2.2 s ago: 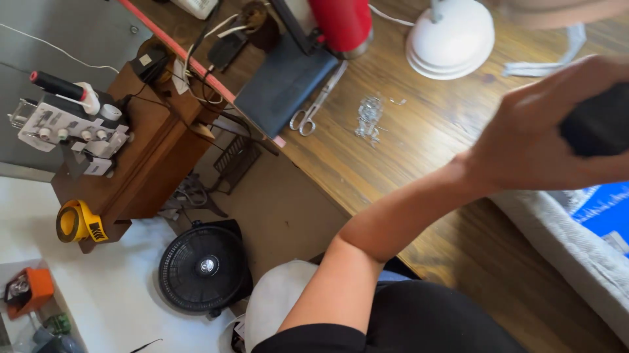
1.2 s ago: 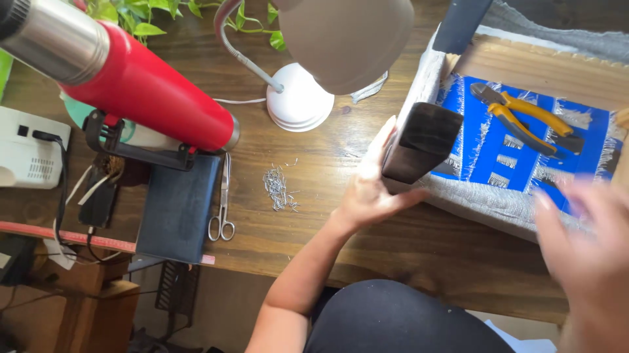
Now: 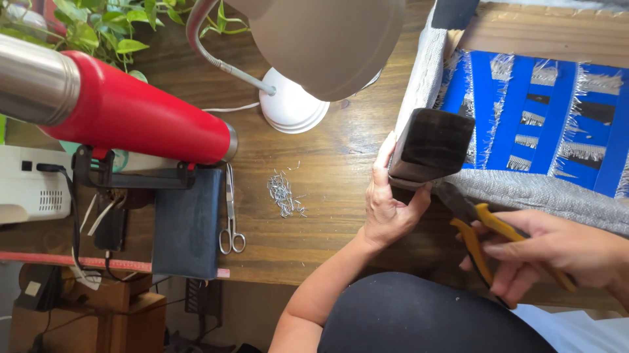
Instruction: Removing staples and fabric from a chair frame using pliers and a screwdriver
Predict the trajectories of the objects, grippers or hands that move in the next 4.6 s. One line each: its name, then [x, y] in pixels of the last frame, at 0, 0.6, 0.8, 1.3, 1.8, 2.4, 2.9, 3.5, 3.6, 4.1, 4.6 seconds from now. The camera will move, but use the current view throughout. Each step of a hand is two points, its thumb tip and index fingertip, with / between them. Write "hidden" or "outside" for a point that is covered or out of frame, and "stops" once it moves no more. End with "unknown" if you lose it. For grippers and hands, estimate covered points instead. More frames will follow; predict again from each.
chair frame with grey fabric, blue webbing and black legs: [536, 113] [540, 119] [538, 115] [543, 118] [543, 118] [543, 118] [532, 113] [529, 116] [536, 119] [556, 135] [573, 135]
yellow-handled pliers: [484, 230] [475, 236] [467, 238] [441, 236] [428, 266] [518, 201] [523, 200] [517, 227] [508, 234] [462, 227] [456, 266]
left hand: [426, 186]/[389, 141] [424, 184]/[389, 139] [431, 183]/[397, 136] [395, 193]/[375, 161] [365, 212]/[366, 208] [423, 242]/[426, 218] [440, 215]/[435, 183] [427, 202]/[411, 204] [420, 207]/[364, 165] [416, 188]/[417, 159] [417, 255]/[410, 221]
right hand: [486, 250]/[465, 247] [468, 234]/[444, 246] [451, 237]/[443, 248] [430, 251]/[430, 242] [436, 293]/[439, 284] [525, 228]/[517, 219] [519, 213]/[525, 229] [479, 222]/[499, 233] [474, 221]/[483, 234] [449, 242]/[443, 236] [457, 294]/[448, 267]

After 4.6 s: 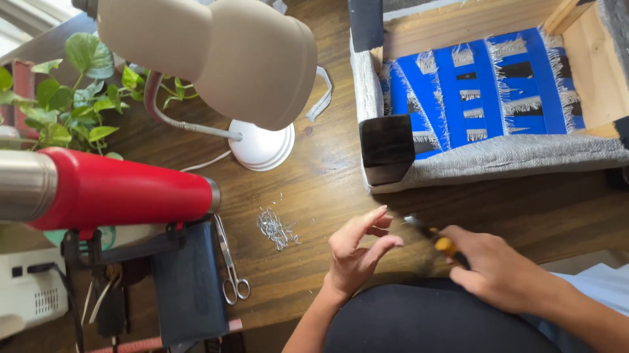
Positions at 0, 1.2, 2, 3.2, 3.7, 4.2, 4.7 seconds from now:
chair frame with grey fabric, blue webbing and black legs: [486, 96] [498, 83] [451, 76] [427, 117] [440, 123] [436, 123] [440, 112]
yellow-handled pliers: [442, 243] [462, 104] [436, 110] hidden hidden hidden [486, 125]
left hand: [400, 242]/[382, 211] [358, 159]/[359, 162] [374, 150]/[371, 146] [374, 160]/[371, 127] [373, 163]/[377, 126] [366, 166]/[372, 127] [372, 175]/[376, 130]
right hand: [453, 270]/[438, 247] [485, 123]/[486, 125] [448, 129]/[441, 105] unknown

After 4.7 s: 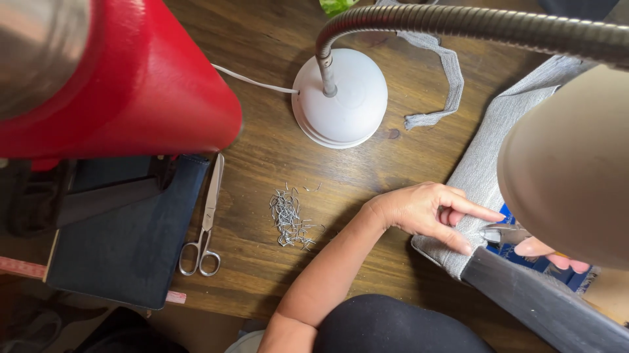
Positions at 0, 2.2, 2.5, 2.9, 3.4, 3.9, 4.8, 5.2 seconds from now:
chair frame with grey fabric, blue webbing and black legs: [541, 230] [612, 268] [622, 266] [626, 255] [625, 254] [619, 256] [622, 261] [613, 261]
yellow-handled pliers: [521, 235] outside outside outside outside [473, 329] outside [468, 331]
left hand: [464, 261]/[494, 215] [531, 331]/[550, 306] [547, 344]/[562, 313] [547, 339]/[560, 307] [547, 338]/[554, 306] [535, 336]/[555, 315] [543, 336]/[557, 319] [524, 345]/[541, 340]
right hand: [564, 238]/[585, 233] outside outside outside/[494, 346] outside/[490, 332] [457, 326]/[469, 325] [501, 351]/[486, 342] [446, 328]/[455, 320]

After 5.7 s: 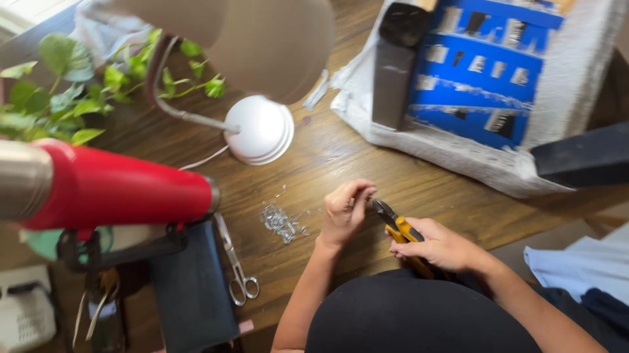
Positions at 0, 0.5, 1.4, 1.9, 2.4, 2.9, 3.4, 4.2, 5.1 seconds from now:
chair frame with grey fabric, blue webbing and black legs: [482, 74] [482, 74] [482, 74] [482, 74] [482, 74] [482, 74] [482, 74] [482, 74] [476, 61]
yellow-handled pliers: [401, 230] [410, 197] [385, 174] [385, 171] [386, 169] [377, 178] [386, 193] [469, 230] outside
left hand: [372, 187]/[375, 186] [302, 208]/[302, 199] [309, 245]/[297, 240] [298, 249]/[280, 239] [291, 270]/[272, 260] [127, 288]/[102, 303] [119, 298]/[82, 301] [404, 192]/[391, 172] [515, 166]/[518, 162]
right hand: [396, 247]/[393, 245] [409, 214]/[416, 189] [375, 185]/[389, 166] unknown

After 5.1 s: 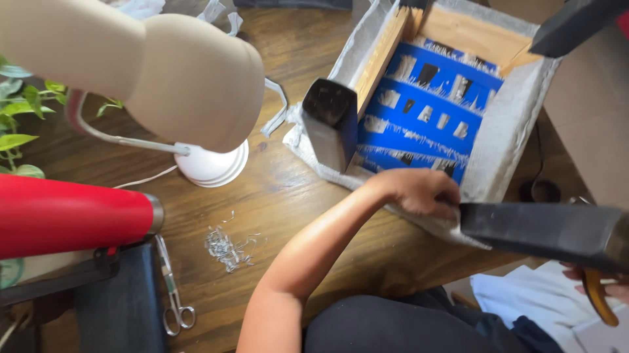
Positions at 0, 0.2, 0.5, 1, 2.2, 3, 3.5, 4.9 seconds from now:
chair frame with grey fabric, blue webbing and black legs: [428, 113] [429, 119] [434, 130] [440, 133] [396, 128] [380, 143] [393, 143] [411, 138]
yellow-handled pliers: [574, 200] [590, 184] [550, 176] [431, 96] [606, 242] outside hidden [576, 119]
left hand: [453, 218]/[458, 212] [454, 202]/[459, 209] [453, 209]/[421, 209] [451, 210]/[424, 203] [460, 195]/[458, 195] [459, 197]/[463, 192] [473, 196]/[463, 199] [528, 196]/[528, 189]

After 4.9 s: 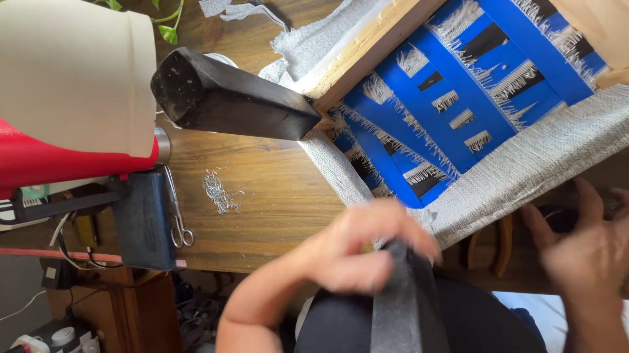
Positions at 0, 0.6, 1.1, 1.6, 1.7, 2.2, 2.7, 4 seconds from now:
chair frame with grey fabric, blue webbing and black legs: [452, 103] [436, 103] [427, 106] [458, 101] [453, 101] [464, 86] [443, 101] [479, 114]
screwdriver with dark handle: hidden [574, 286] [529, 263] [475, 235] [468, 232] [467, 223] [432, 264] [439, 250]
left hand: [395, 273]/[434, 256] [400, 345]/[433, 338] [407, 352]/[408, 312] [321, 305]/[341, 286] [319, 305]/[339, 284] [289, 272]/[326, 292] [319, 287]/[348, 294] [348, 330]/[384, 331]
right hand: [529, 209]/[577, 183] [564, 307]/[555, 276] unknown

